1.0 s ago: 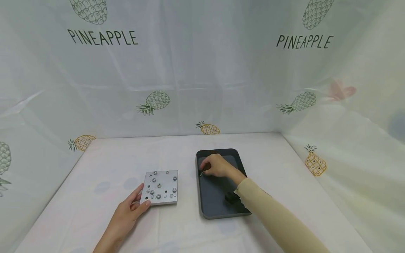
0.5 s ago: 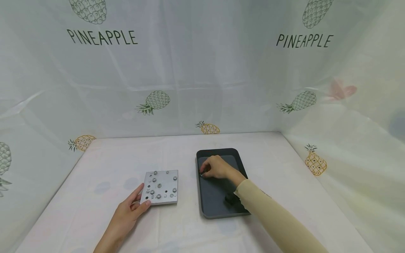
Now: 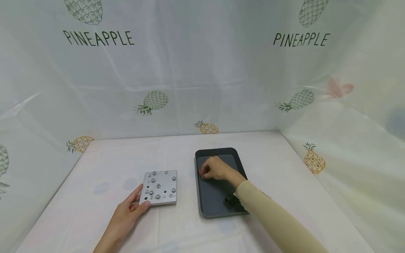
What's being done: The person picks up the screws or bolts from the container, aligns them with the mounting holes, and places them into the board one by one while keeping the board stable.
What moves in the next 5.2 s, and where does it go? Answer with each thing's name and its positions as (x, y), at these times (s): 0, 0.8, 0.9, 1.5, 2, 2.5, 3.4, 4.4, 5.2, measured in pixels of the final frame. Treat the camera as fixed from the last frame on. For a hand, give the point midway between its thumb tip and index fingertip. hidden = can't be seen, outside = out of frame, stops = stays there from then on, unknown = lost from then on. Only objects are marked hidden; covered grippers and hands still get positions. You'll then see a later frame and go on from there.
small silver screw: (201, 176) (203, 173) (203, 173) (199, 168) (185, 168) (169, 179) (165, 191) stops
right hand: (202, 179) (204, 175) (204, 174) (199, 166) (185, 168) (168, 180) (164, 192) (194, 165) (202, 174)

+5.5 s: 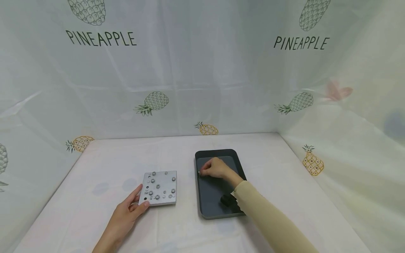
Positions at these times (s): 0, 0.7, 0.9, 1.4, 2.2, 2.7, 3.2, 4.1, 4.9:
small silver screw: (199, 173) (200, 175) (200, 172) (198, 169) (174, 170) (158, 173) (150, 175) stops
right hand: (201, 176) (200, 178) (201, 175) (198, 169) (173, 169) (157, 172) (148, 175) (146, 177) (157, 171)

